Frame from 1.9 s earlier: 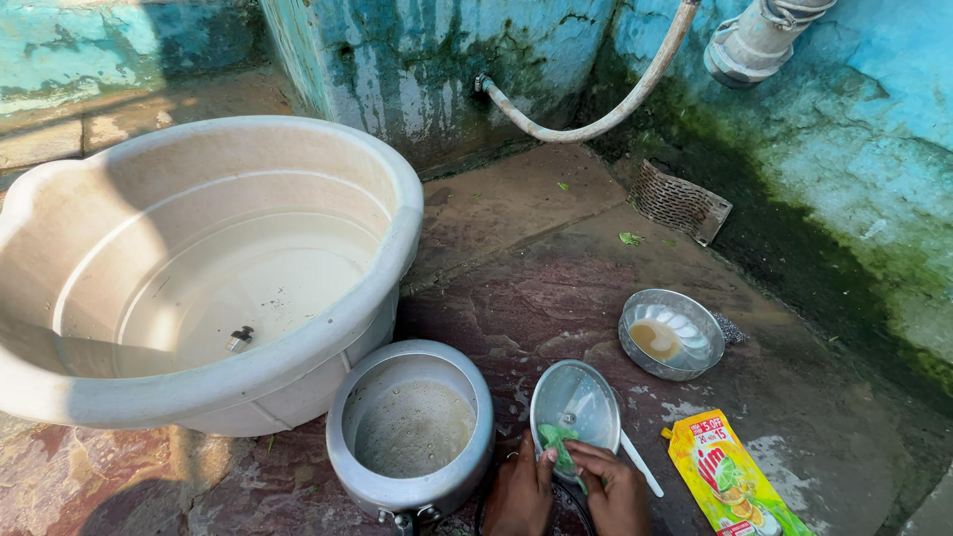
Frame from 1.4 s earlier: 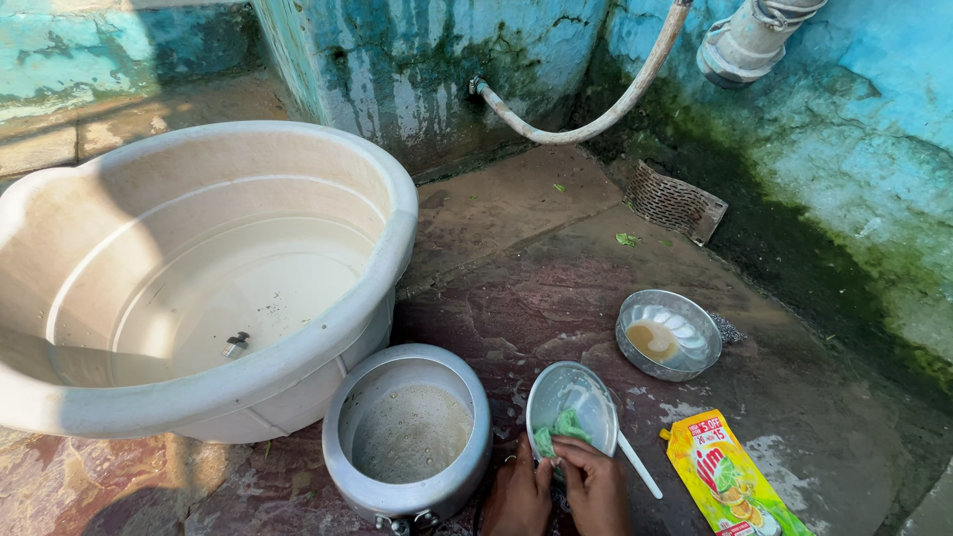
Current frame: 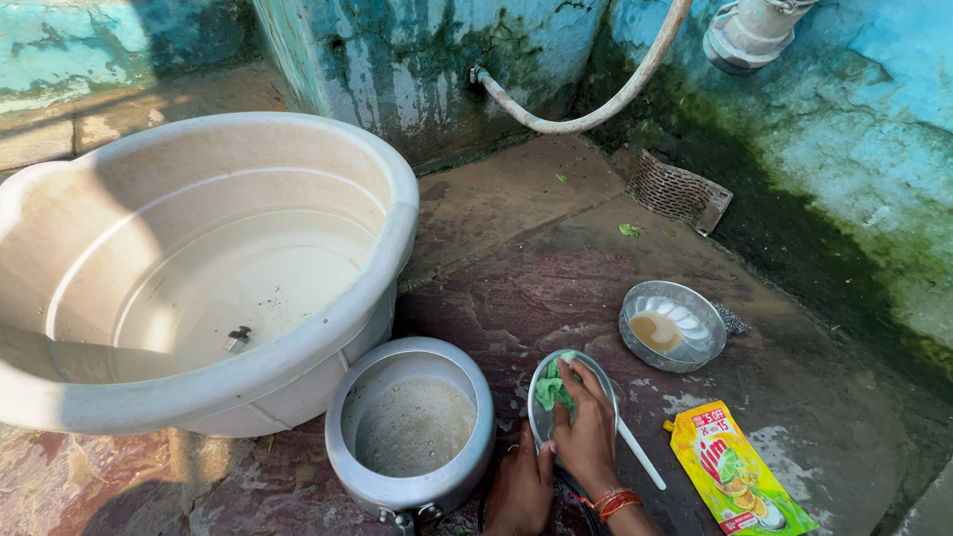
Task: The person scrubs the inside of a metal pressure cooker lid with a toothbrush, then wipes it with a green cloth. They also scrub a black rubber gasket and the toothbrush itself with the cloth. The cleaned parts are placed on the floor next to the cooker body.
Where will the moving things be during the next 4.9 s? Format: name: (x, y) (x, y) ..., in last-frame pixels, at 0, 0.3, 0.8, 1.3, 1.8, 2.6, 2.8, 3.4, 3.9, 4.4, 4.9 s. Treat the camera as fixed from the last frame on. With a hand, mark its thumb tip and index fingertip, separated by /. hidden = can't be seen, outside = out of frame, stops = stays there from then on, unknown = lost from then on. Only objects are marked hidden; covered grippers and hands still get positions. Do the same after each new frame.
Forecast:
metal pressure cooker lid: (572, 406) (568, 415) (572, 409) (572, 409) (574, 409) (566, 410) (571, 407) (567, 403) (567, 405) (573, 417) (588, 389)
green scrubbing cloth: (554, 387) (593, 419) (558, 397) (554, 419) (572, 432) (588, 407) (565, 448) (550, 428) (575, 431) (587, 459) (715, 389)
left hand: (546, 446)/(532, 425) (551, 446)/(535, 427) (553, 446)/(532, 421) (553, 443)/(529, 421) (553, 443)/(530, 424) (549, 442)/(530, 423) (548, 440)/(528, 423) (543, 443)/(525, 419) (550, 444)/(529, 421) (542, 452)/(537, 429) (553, 459)/(553, 392)
right hand: (561, 406)/(561, 367) (598, 430)/(589, 407) (572, 420)/(567, 389) (561, 443)/(557, 424) (577, 461)/(559, 428) (602, 418)/(587, 394) (575, 466)/(564, 437) (567, 443)/(543, 418) (584, 446)/(583, 417) (601, 460)/(589, 452) (778, 377)/(723, 364)

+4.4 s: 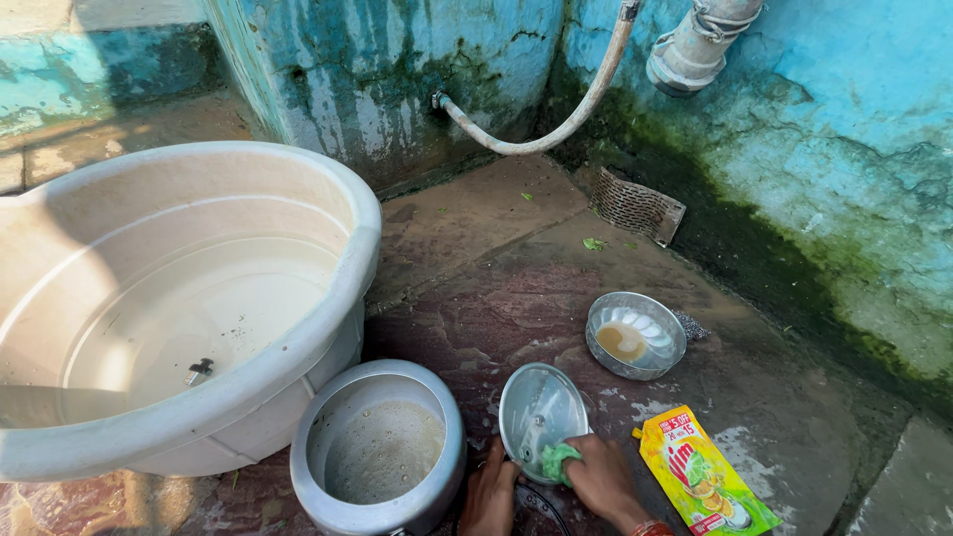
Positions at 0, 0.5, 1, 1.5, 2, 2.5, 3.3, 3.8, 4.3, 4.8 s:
metal pressure cooker lid: (542, 421) (552, 392) (503, 412) (505, 414) (508, 417) (521, 412) (523, 413) (518, 415) (525, 410) (531, 417)
green scrubbing cloth: (558, 462) (671, 384) (532, 395) (524, 364) (532, 374) (546, 383) (507, 376) (478, 365) (520, 362) (528, 372)
left hand: (513, 457)/(508, 435) (521, 463)/(519, 397) (521, 476)/(493, 429) (522, 491)/(494, 427) (522, 498)/(497, 429) (518, 493)/(507, 425) (524, 473)/(502, 475) (524, 469)/(502, 466) (527, 466)/(501, 449) (530, 473)/(507, 477)
right hand: (571, 462)/(560, 455) (726, 369)/(677, 360) (534, 443)/(529, 419) (535, 394)/(525, 376) (537, 386)/(533, 369) (550, 399)/(553, 388) (498, 389)/(491, 375) (486, 384)/(490, 381) (543, 368)/(533, 360) (534, 380)/(521, 363)

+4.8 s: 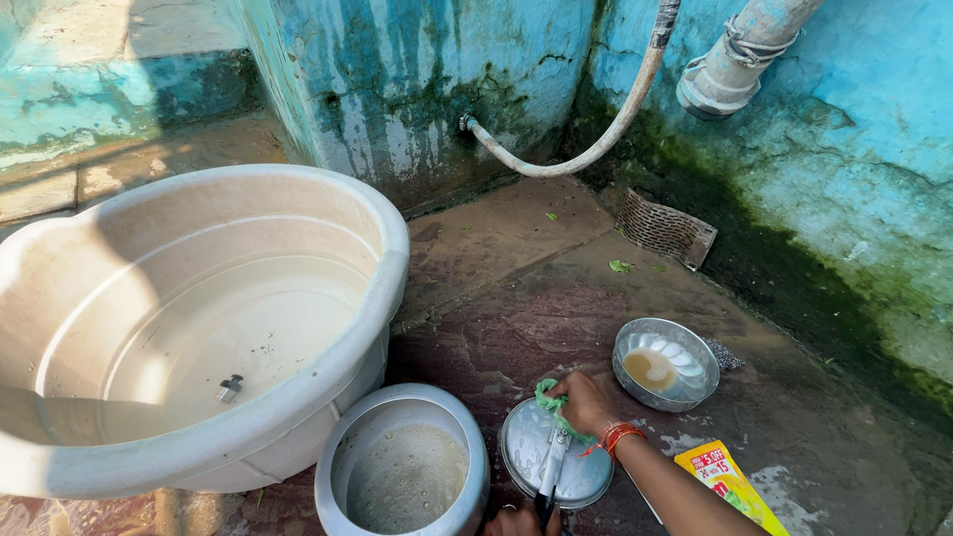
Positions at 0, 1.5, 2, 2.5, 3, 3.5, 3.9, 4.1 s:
green scrubbing cloth: (554, 405) (566, 461) (547, 448) (556, 434) (592, 417) (566, 489) (515, 446) (506, 460)
left hand: (555, 511)/(530, 514) (555, 521)/(519, 480) (557, 530)/(516, 472) (558, 530)/(519, 471) (558, 531)/(512, 463) (551, 529)/(502, 469) stops
right hand: (560, 414)/(546, 395) (583, 488)/(565, 464) (584, 476)/(551, 468) (590, 458)/(568, 446) (587, 452)/(583, 428) (566, 528)/(554, 520) (536, 461)/(536, 465) (523, 457)/(523, 458)

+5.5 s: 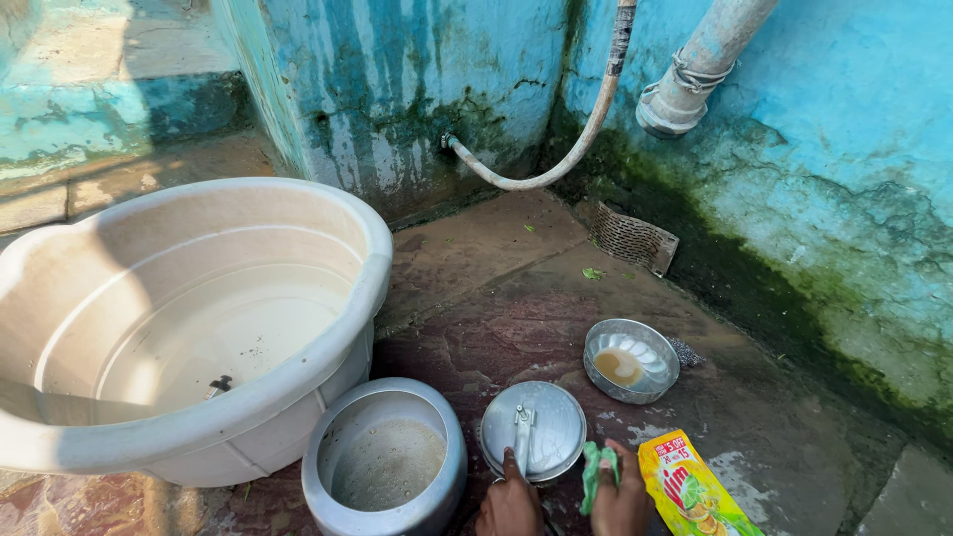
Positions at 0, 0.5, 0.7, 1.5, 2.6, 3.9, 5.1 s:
metal pressure cooker lid: (533, 430) (513, 409) (508, 410) (509, 401) (523, 422) (498, 451) (498, 451)
green scrubbing cloth: (596, 471) (537, 449) (517, 441) (524, 428) (566, 468) (539, 522) (567, 312)
black rubber gasket: outside outside outside outside outside (512, 514) (534, 403)
left hand: (522, 489)/(503, 455) (497, 450)/(504, 452) (474, 430)/(478, 429) (492, 425)/(490, 417) (496, 521)/(492, 517) (502, 441)/(490, 437) (537, 351)/(551, 392)
right hand: (607, 466)/(613, 449) (535, 446)/(530, 426) (532, 461)/(517, 442) (526, 436)/(517, 423) (562, 452)/(565, 447) (519, 526)/(533, 515) (549, 297)/(568, 334)

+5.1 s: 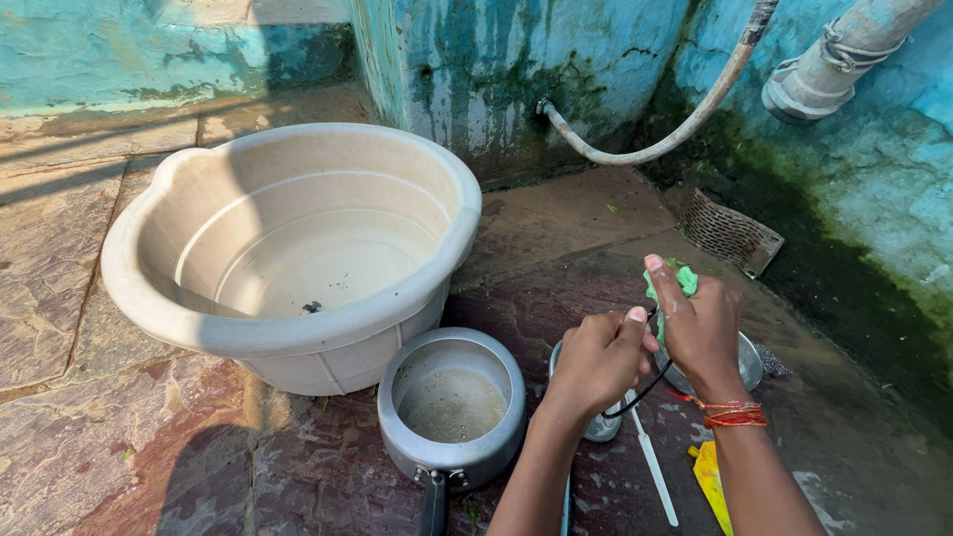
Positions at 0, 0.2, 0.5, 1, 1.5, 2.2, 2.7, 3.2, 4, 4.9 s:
green scrubbing cloth: (673, 281) (673, 281) (724, 294) (720, 307) (673, 313) (709, 319) (682, 336) (670, 339) (733, 334) (690, 343)
black rubber gasket: (625, 365) (634, 357) (665, 359) (661, 368) (641, 372) (666, 381) (647, 387) (637, 412) (668, 393) (657, 427)
left hand: (640, 312)/(647, 357) (645, 304)/(640, 338) (678, 324)/(685, 369) (665, 332)/(655, 375) (646, 342)/(639, 374) (657, 364)/(648, 401) (649, 357)/(640, 394) (658, 361)/(658, 391) (658, 377)/(639, 412) (673, 373)/(672, 411)
right hand: (656, 262)/(669, 304) (658, 261)/(662, 300) (715, 259)/(717, 311) (712, 276)/(711, 315) (658, 295)/(677, 333) (696, 296)/(714, 336) (664, 318)/(685, 356) (659, 319)/(678, 355) (714, 311)/(733, 351) (676, 323)/(694, 360)

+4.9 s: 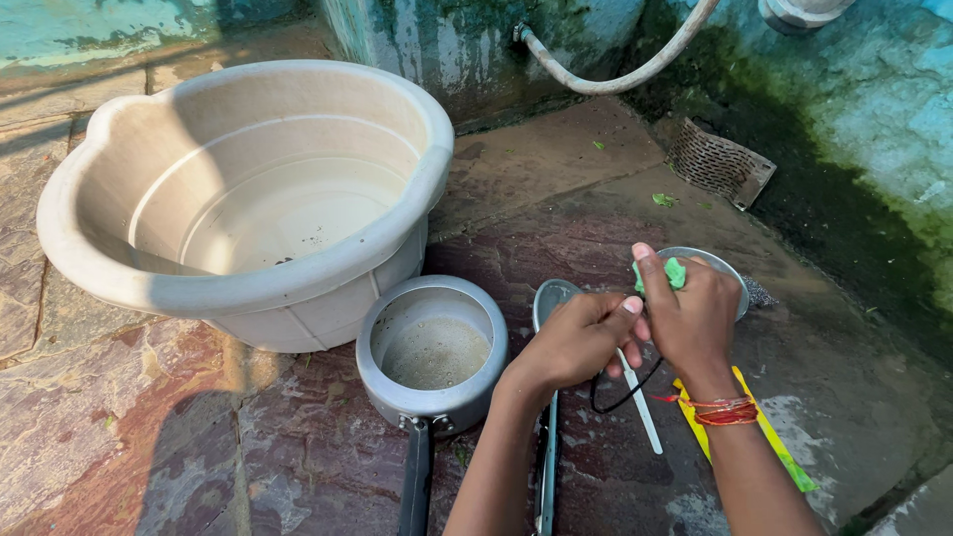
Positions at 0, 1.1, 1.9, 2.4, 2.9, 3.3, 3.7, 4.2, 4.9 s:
green scrubbing cloth: (663, 274) (724, 275) (691, 300) (682, 297) (692, 299) (685, 273) (658, 280) (667, 284) (716, 294)
black rubber gasket: (627, 359) (660, 351) (631, 338) (625, 338) (632, 340) (629, 330) (622, 360) (633, 360) (643, 336)
left hand: (641, 302)/(641, 341) (631, 309)/(636, 342) (631, 283)/(618, 330) (621, 298)/(614, 339) (625, 291)/(611, 339) (627, 280)/(609, 319) (645, 282)/(638, 331) (656, 293)/(634, 345) (613, 257)/(584, 323)
right hand: (648, 254)/(666, 292) (694, 242)/(716, 298) (686, 242)/(683, 291) (673, 250)/(676, 305) (681, 247)/(692, 303) (668, 241)/(681, 288) (634, 264)/(663, 307) (641, 266)/(671, 309) (701, 245)/(710, 301)

